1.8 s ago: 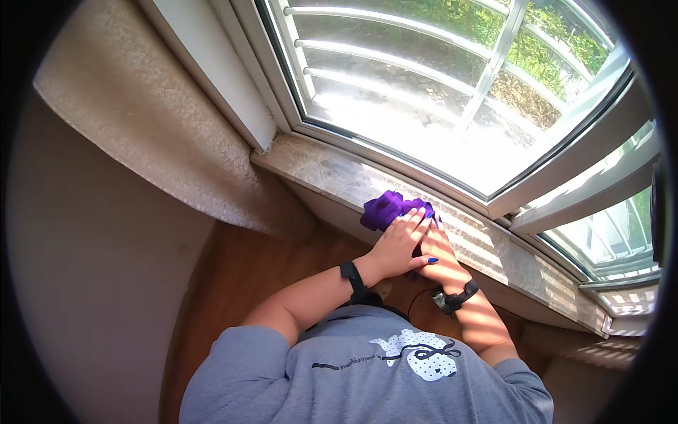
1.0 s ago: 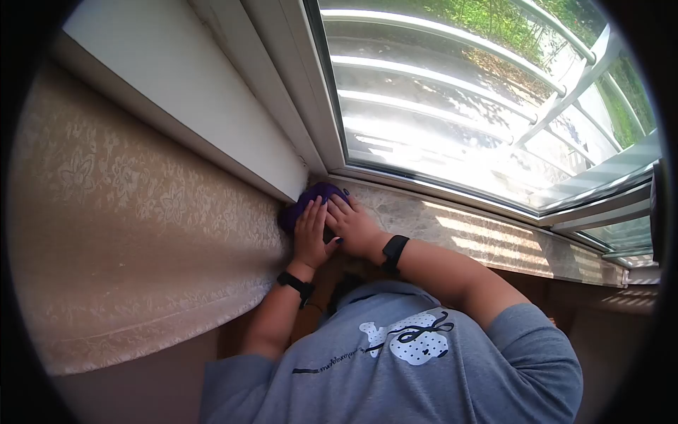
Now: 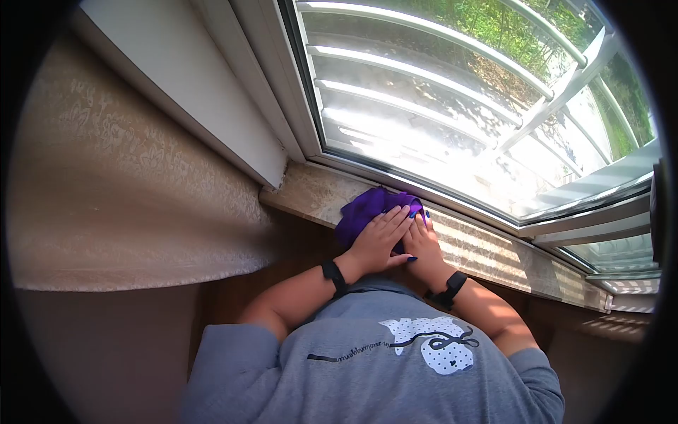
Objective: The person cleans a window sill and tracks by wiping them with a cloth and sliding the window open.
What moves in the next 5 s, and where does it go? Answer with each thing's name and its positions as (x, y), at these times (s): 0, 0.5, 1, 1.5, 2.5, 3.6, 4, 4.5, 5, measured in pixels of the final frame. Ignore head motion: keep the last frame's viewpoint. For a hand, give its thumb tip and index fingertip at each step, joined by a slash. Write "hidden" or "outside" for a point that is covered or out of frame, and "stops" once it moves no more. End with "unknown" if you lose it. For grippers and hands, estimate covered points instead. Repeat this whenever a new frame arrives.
purple cloth: (376, 210) (292, 188) (386, 210) (500, 247) (405, 208) (551, 270) (532, 256) (508, 251) (474, 233)
left hand: (411, 256)/(410, 216) (319, 230)/(304, 192) (408, 255)/(407, 214) (511, 288)/(521, 259) (369, 192)/(371, 201) (541, 293)/(554, 268) (520, 271)/(529, 255) (496, 265)/(507, 244) (459, 252)/(471, 230)
right hand: (399, 248)/(402, 220) (315, 223)/(307, 197) (401, 249)/(405, 219) (499, 289)/(510, 264) (417, 218)/(415, 218) (566, 269)/(563, 272) (539, 264)/(538, 263) (525, 262)/(523, 263) (490, 250)/(495, 244)

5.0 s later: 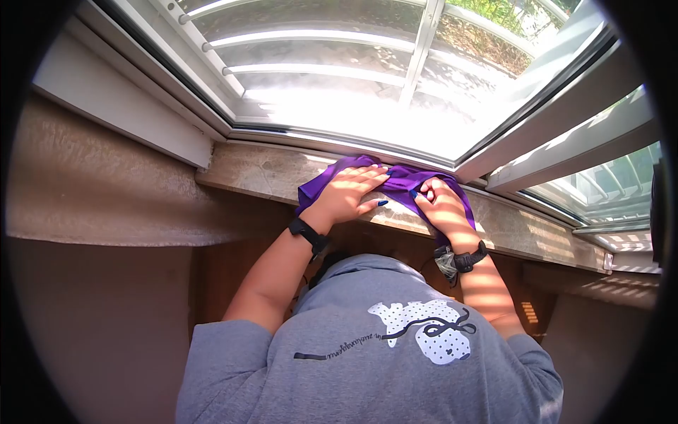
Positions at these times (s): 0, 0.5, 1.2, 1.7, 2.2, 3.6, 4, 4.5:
purple cloth: (392, 180) (299, 164) (420, 185) (432, 188) (349, 168) (474, 203) (411, 186) (299, 164)
left hand: (375, 203)/(386, 176) (281, 175)/(278, 148) (399, 220)/(412, 183) (413, 213)/(424, 183) (323, 180)/(324, 156) (466, 230)/(473, 196) (399, 206)/(405, 175) (288, 173)/(284, 146)
right hand: (418, 198)/(426, 192) (325, 191)/(320, 173) (449, 204)/(451, 187) (461, 206)/(470, 188) (369, 201)/(379, 170) (471, 232)/(491, 205) (409, 228)/(428, 195) (315, 200)/(320, 167)

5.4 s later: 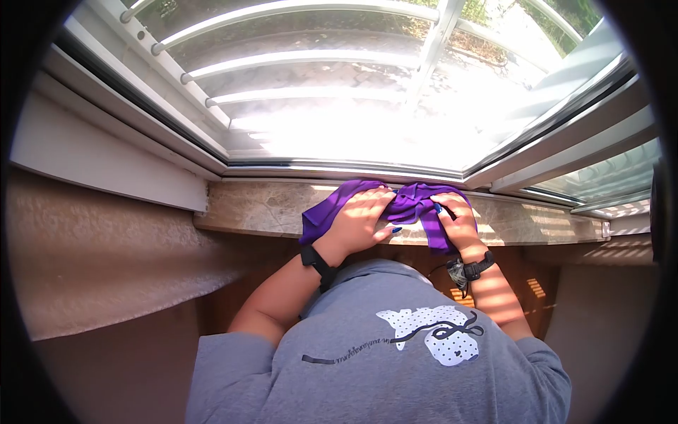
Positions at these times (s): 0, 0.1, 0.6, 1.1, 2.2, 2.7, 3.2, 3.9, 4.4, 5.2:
purple cloth: (403, 204) (402, 203) (313, 195) (433, 202) (464, 206) (485, 216) (536, 218) (544, 218) (543, 217) (526, 214)
left hand: (388, 226)/(388, 193) (387, 226)/(389, 193) (269, 200)/(264, 181) (370, 210)/(364, 209) (417, 213)/(417, 208) (427, 234)/(418, 230) (523, 218)/(508, 218) (544, 223)/(531, 218) (543, 225)/(532, 215) (524, 218)/(512, 197)
right hand: (438, 214)/(432, 198) (440, 214)/(433, 197) (343, 213)/(335, 192) (470, 211)/(468, 201) (488, 208)/(484, 195) (516, 207)/(510, 203) (554, 214)/(551, 213) (553, 216)/(550, 218) (549, 209)/(550, 216) (535, 208)/(531, 204)

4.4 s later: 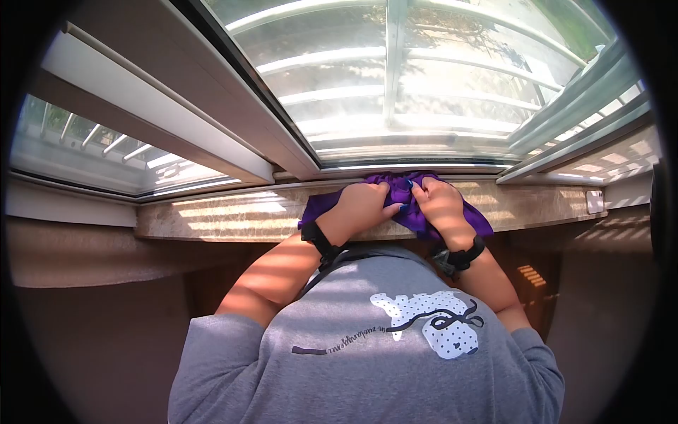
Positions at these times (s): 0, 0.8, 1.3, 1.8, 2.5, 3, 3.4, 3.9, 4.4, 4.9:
purple cloth: (403, 198) (347, 199) (311, 197) (350, 196) (320, 198) (297, 201) (316, 201) (432, 199) (397, 198) (339, 203)
left hand: (398, 210)/(379, 198) (342, 205)/(324, 180) (308, 203)/(289, 183) (348, 210)/(327, 188) (312, 209)/(300, 190) (290, 218)/(279, 196) (311, 217)/(297, 195) (429, 214)/(417, 188) (366, 214)/(354, 215) (301, 230)/(292, 244)
right hand: (411, 186)/(425, 195) (353, 189)/(357, 184) (320, 207)/(322, 187) (380, 200)/(369, 185) (328, 205)/(335, 194) (311, 203)/(312, 189) (341, 201)/(340, 189) (466, 188)/(462, 184) (437, 194)/(428, 187) (372, 193)/(364, 192)

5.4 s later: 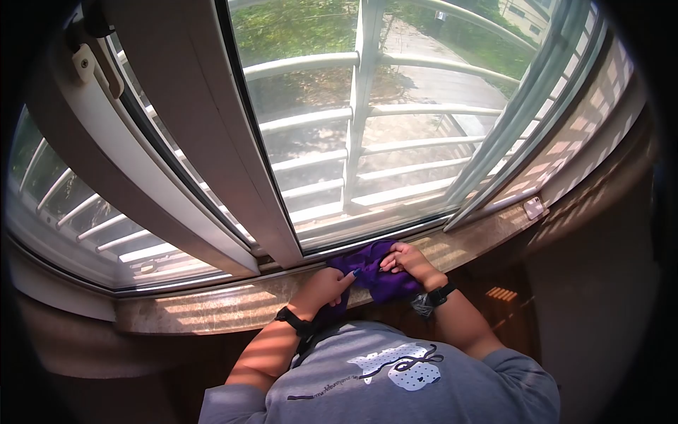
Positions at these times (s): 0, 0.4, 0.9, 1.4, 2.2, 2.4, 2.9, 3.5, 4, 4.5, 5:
purple cloth: (367, 271) (345, 274) (326, 278) (378, 264) (309, 282) (333, 274) (393, 255) (370, 273) (404, 250) (388, 254) (328, 271)
left hand: (355, 275)/(342, 293) (318, 280)/(308, 297) (289, 278)/(280, 296) (355, 265)/(341, 281) (268, 281)/(268, 300) (294, 273)/(291, 294) (371, 255)/(362, 274) (353, 268)/(349, 257) (392, 262)/(388, 272) (371, 255)/(367, 272) (297, 269)/(297, 284)
right hand: (393, 257)/(384, 252) (379, 273)/(369, 261) (367, 270)/(357, 263) (425, 256)/(423, 257) (348, 274)/(338, 280) (372, 261)/(366, 268) (430, 244)/(419, 246) (376, 249)/(367, 250) (426, 232)/(423, 235) (407, 246)/(401, 252) (358, 266)/(348, 272)

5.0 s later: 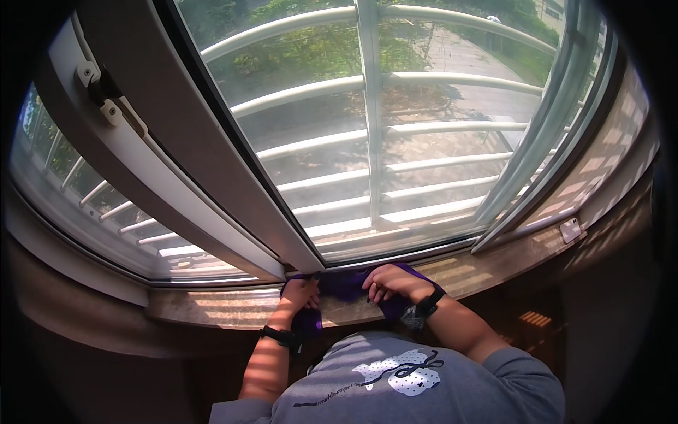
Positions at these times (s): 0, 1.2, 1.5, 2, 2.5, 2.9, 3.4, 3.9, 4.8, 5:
purple cloth: (347, 284) (346, 287) (340, 289) (346, 290) (398, 283) (406, 282) (444, 278) (375, 295) stops
white-framed sliding window sash: (376, 106) (381, 118) (392, 108) (406, 98) (381, 88) (359, 75) (359, 75) (359, 75) (430, 87) (470, 99)
left hand: (318, 279)/(317, 293) (333, 287)/(332, 292) (331, 289)/(330, 293) (334, 293)/(333, 294) (335, 292)/(337, 290) (381, 295)/(380, 290) (430, 285)/(426, 284) (318, 298)/(292, 281) (362, 249)/(307, 196) (409, 235)/(372, 188)
right hand: (376, 282)/(367, 287) (328, 265)/(325, 260) (313, 266)/(321, 266) (313, 265)/(319, 264) (325, 280)/(328, 279) (425, 278)/(421, 282) (462, 279)/(456, 287) (394, 298)/(386, 305) (388, 301)/(379, 301) (391, 300)/(381, 299)

